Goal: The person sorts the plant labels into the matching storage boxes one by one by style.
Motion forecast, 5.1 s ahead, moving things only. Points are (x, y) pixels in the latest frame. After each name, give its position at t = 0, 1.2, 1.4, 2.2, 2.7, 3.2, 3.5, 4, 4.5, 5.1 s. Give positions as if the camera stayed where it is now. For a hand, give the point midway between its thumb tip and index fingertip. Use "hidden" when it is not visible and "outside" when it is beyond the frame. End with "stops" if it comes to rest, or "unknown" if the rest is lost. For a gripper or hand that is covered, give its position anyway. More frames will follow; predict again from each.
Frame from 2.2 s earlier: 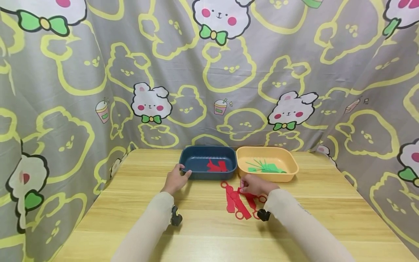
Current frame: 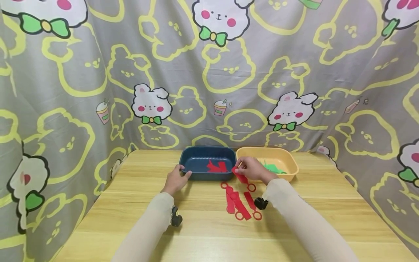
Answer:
red plant label with ring: (242, 178) (235, 167) (234, 162) (221, 166) hidden hidden hidden hidden hidden hidden
red plant label with ring: (240, 207) (240, 207) (240, 207) (240, 207) (240, 207) (241, 206) (246, 204) (245, 197) (241, 194) (239, 189)
right hand: (236, 171) (235, 159) (236, 156) (235, 162) (233, 187) (233, 198) (234, 196) (235, 186) (236, 180) (235, 173)

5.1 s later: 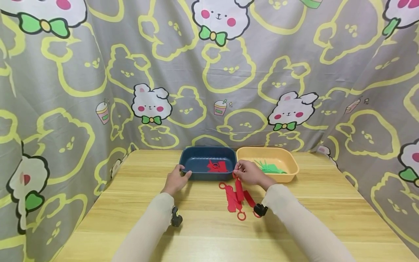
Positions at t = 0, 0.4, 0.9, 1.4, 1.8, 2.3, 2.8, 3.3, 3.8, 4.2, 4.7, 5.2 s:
red plant label with ring: (239, 189) (237, 184) (234, 179) (231, 168) (227, 161) (221, 166) hidden hidden hidden hidden hidden hidden
red plant label with ring: (232, 194) (232, 194) (232, 194) (232, 194) (232, 194) (232, 194) (232, 193) (230, 191) (230, 189) (228, 185) (227, 179) (226, 173)
right hand: (235, 173) (234, 169) (234, 163) (235, 156) (236, 152) (233, 167) (232, 194) (233, 195) (233, 189) (233, 186) (232, 182) (232, 178)

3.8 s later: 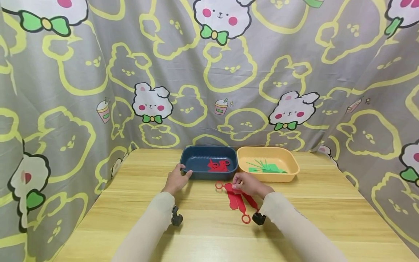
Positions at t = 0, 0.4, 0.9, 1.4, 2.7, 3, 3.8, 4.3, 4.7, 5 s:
red plant label with ring: (230, 188) (229, 184) (228, 178) (226, 172) (226, 162) (217, 167) hidden hidden hidden hidden
right hand: (234, 188) (233, 186) (233, 181) (233, 177) (232, 166) (233, 167) (229, 195) (232, 193) (234, 187) (233, 186)

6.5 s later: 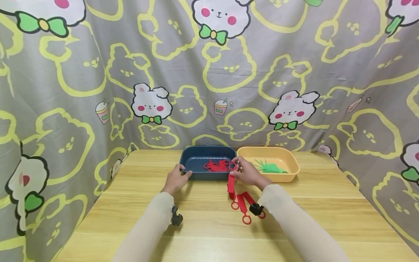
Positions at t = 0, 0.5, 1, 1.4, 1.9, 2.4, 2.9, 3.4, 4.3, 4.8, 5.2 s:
red plant label with ring: (231, 181) (230, 177) (229, 171) (227, 167) (222, 166) hidden hidden hidden hidden hidden hidden
red plant label with ring: (232, 195) (232, 195) (232, 195) (232, 195) (232, 195) (232, 194) (231, 193) (233, 189) (232, 178) (231, 173) (231, 168)
right hand: (231, 169) (232, 164) (232, 159) (232, 155) (229, 171) (231, 195) (230, 187) (231, 184) (232, 172) (232, 166) (232, 162)

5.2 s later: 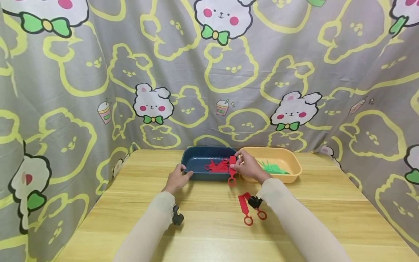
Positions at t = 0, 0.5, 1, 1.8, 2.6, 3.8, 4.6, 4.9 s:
red plant label with ring: (232, 169) (221, 167) hidden hidden hidden hidden hidden hidden
red plant label with ring: (244, 207) (244, 207) (244, 207) (238, 202) (235, 186) (231, 170) hidden hidden
right hand: (233, 162) (234, 162) (240, 199) (239, 196) (237, 178) (234, 163) (246, 196) (249, 200)

